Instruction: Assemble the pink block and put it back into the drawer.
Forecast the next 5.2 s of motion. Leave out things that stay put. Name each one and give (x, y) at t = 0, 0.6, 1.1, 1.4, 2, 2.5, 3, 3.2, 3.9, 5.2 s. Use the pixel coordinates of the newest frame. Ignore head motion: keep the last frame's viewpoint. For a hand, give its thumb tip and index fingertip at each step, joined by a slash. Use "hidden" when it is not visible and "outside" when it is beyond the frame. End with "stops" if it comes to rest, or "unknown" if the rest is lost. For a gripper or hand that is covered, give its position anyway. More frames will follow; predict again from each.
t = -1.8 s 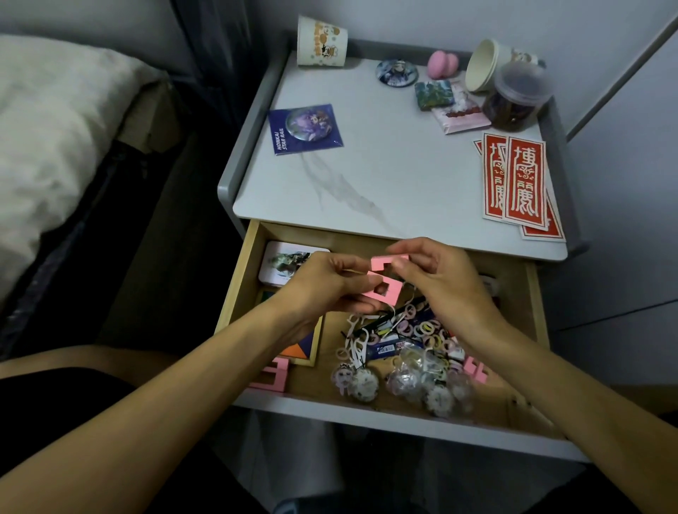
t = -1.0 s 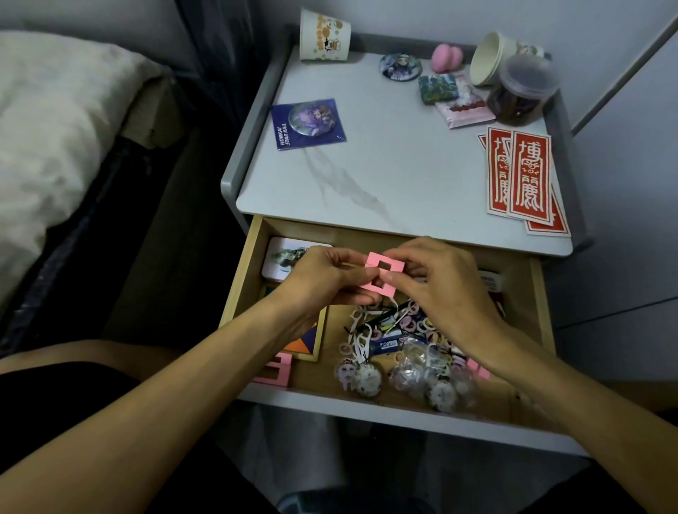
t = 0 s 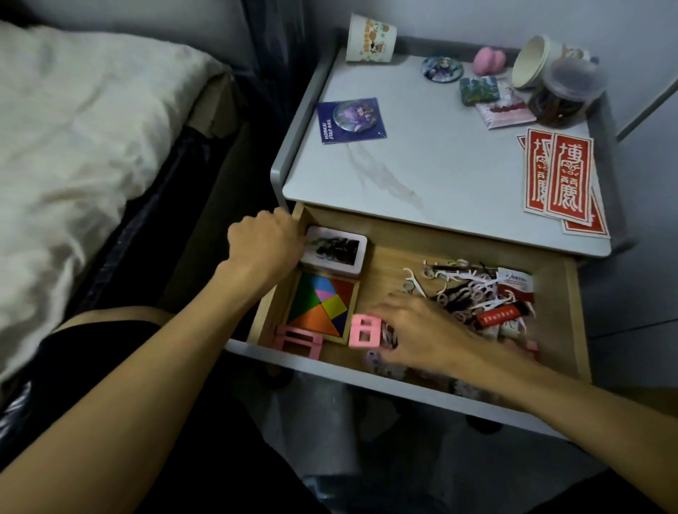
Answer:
pink block with two holes: (366, 331) (335, 350) stops
pink interlocking block: (523, 348) (523, 348) (523, 348) (523, 348) (523, 348) (523, 348) (523, 348) (574, 326) (602, 318) (430, 265)
left hand: (303, 223)/(275, 227) (297, 242)/(287, 228) (300, 244)/(288, 231) (299, 242)/(288, 229) (299, 245)/(289, 231) (407, 282)/(407, 268) (493, 352)/(503, 332) (500, 362)/(529, 343) (513, 362)/(533, 353) (424, 255)/(424, 256)
right hand: (371, 347)/(359, 309) (356, 337)/(336, 333) (341, 338)/(315, 328) (335, 342)/(305, 326) (343, 335)/(296, 318) (519, 352)/(502, 343) (526, 356)/(502, 318) (542, 338)/(534, 303) (566, 296)/(550, 307) (416, 263)/(425, 271)

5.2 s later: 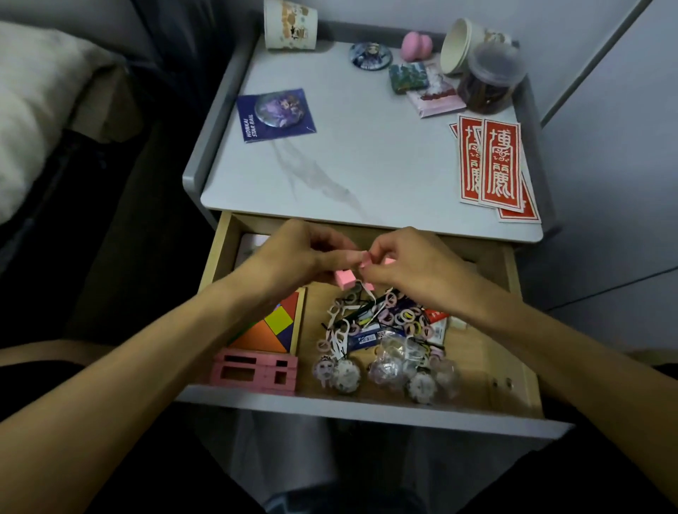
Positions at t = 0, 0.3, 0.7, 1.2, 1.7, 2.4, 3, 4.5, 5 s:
pink interlocking block: (361, 274) (357, 264) (344, 243) (348, 248) (353, 246) (353, 244) (352, 244) (343, 251) (336, 246)
left hand: (360, 260)/(360, 261) (352, 249)/(353, 256) (336, 226)/(339, 225) (341, 230)/(340, 223) (338, 230)/(342, 220) (340, 239)/(344, 235) (339, 234)/(344, 231) (337, 251)/(345, 244) (327, 249)/(335, 243)
right hand: (353, 269)/(364, 276) (347, 263)/(356, 268) (356, 240)/(354, 261) (349, 244)/(346, 261) (354, 246)/(353, 256) (355, 241)/(348, 252) (352, 240)/(348, 246) (346, 245)/(336, 220) (331, 269)/(337, 223)

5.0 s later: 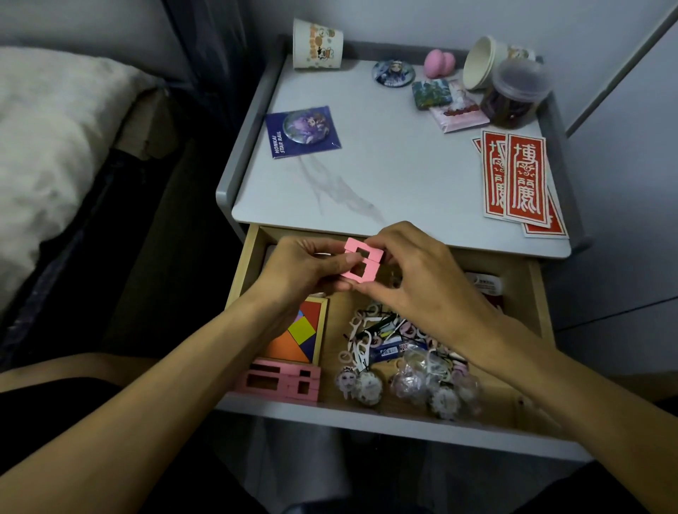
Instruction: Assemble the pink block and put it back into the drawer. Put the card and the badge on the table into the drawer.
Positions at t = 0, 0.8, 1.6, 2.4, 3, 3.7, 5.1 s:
pink interlocking block: (362, 261) (268, 365) (258, 375) (251, 371) stops
blue card with round purple badge: (303, 131) (303, 131) (303, 131) (303, 131) (303, 131) (303, 131) (320, 133)
left hand: (353, 263)/(361, 256) (257, 245)/(234, 259) (256, 261)/(247, 250) (254, 260)/(244, 250) (345, 349)/(349, 331) (373, 345)/(381, 322) (326, 136)/(313, 130)
right hand: (357, 283)/(363, 238) (277, 377)/(277, 363) (276, 362)/(259, 358) (304, 345)/(295, 330) (398, 349)/(383, 332) (425, 347)/(410, 328) (415, 104)/(413, 84)

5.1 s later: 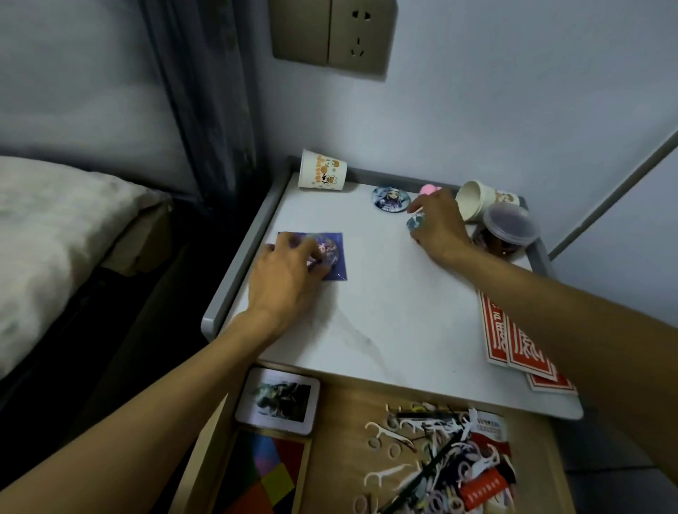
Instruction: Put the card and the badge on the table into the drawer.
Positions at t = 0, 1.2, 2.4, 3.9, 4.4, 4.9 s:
blue card with round purple badge: (319, 255) (386, 352) (384, 477) (297, 491) (313, 482) (340, 510)
green square picture badge: (416, 221) (417, 345) (379, 456) (296, 475) (303, 477) outside
small red and white packet: (488, 433) hidden hidden outside (339, 464) (343, 475)
left hand: (325, 261)/(312, 252) (368, 351)/(390, 356) (396, 464)/(376, 459) (304, 485)/(286, 475) (316, 471)/(304, 468) (321, 509)/(315, 499)
right hand: (411, 231)/(409, 213) (425, 333)/(420, 318) (490, 443)/(480, 420) outside (331, 452)/(334, 432) (332, 466)/(337, 449)

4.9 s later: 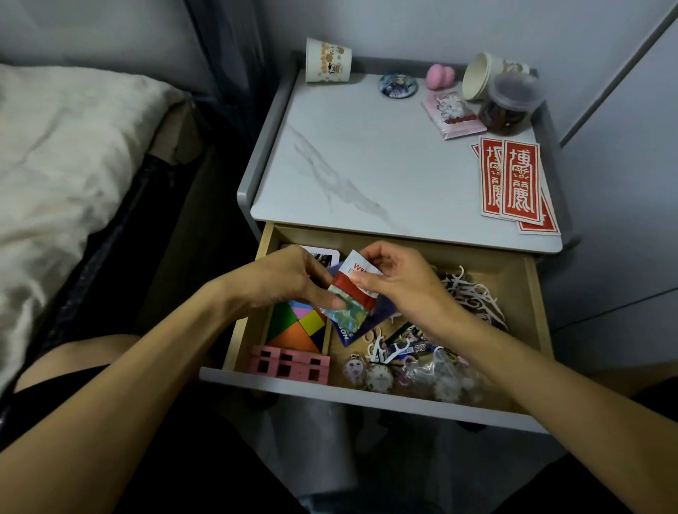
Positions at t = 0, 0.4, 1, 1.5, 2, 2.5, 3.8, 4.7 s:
blue card with round purple badge: (357, 307) (348, 287) (326, 276) (217, 258) (217, 250) (252, 291) (257, 256) (292, 250)
green square picture badge: (345, 309) (338, 281) (330, 263) (303, 264) (284, 255) hidden hidden hidden
small red and white packet: (357, 281) (367, 279) (348, 283) (323, 266) (306, 263) (298, 262) (320, 262) (320, 262)
left hand: (342, 302)/(338, 302) (340, 283)/(338, 287) (335, 272)/(319, 278) (232, 248)/(212, 225) (230, 237)/(220, 213) (291, 258)/(286, 257) (264, 230)/(260, 223) (294, 249)/(290, 244)
right hand: (349, 278)/(352, 266) (355, 272)/(347, 251) (351, 275)/(346, 273) (321, 264)/(326, 262) (305, 257)/(309, 257) (291, 271)/(294, 258) (302, 261)/(297, 280) (326, 269)/(321, 262)

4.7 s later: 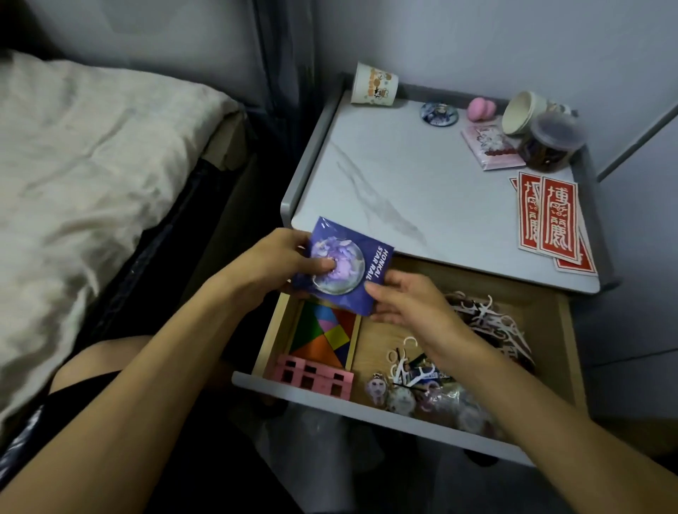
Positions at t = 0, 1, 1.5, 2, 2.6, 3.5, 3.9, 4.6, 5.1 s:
blue card with round purple badge: (342, 266) (322, 329) (344, 332) stops
round white patterned badge: (402, 401) (402, 401) (402, 401) (402, 401) (402, 401) (444, 363) (429, 297) (406, 301) (320, 265)
round white patterned badge: (471, 419) (471, 419) (471, 419) (471, 419) (471, 389) (470, 341) (445, 296) (419, 302) (329, 269)
left hand: (336, 264)/(330, 258) (324, 265)/(307, 262) (355, 282)/(349, 266) (385, 375)/(396, 354) (420, 378)/(451, 387) (443, 375)/(456, 343) (436, 298)/(445, 292) (424, 304)/(421, 302) (336, 281)/(334, 259)
right hand: (366, 286)/(359, 279) (338, 325)/(342, 332) (394, 347)/(387, 338) (458, 380)/(434, 363) (475, 416)/(458, 408) (467, 341)/(458, 329) (435, 315)/(434, 278) (404, 319)/(406, 279) (389, 390)/(372, 367)

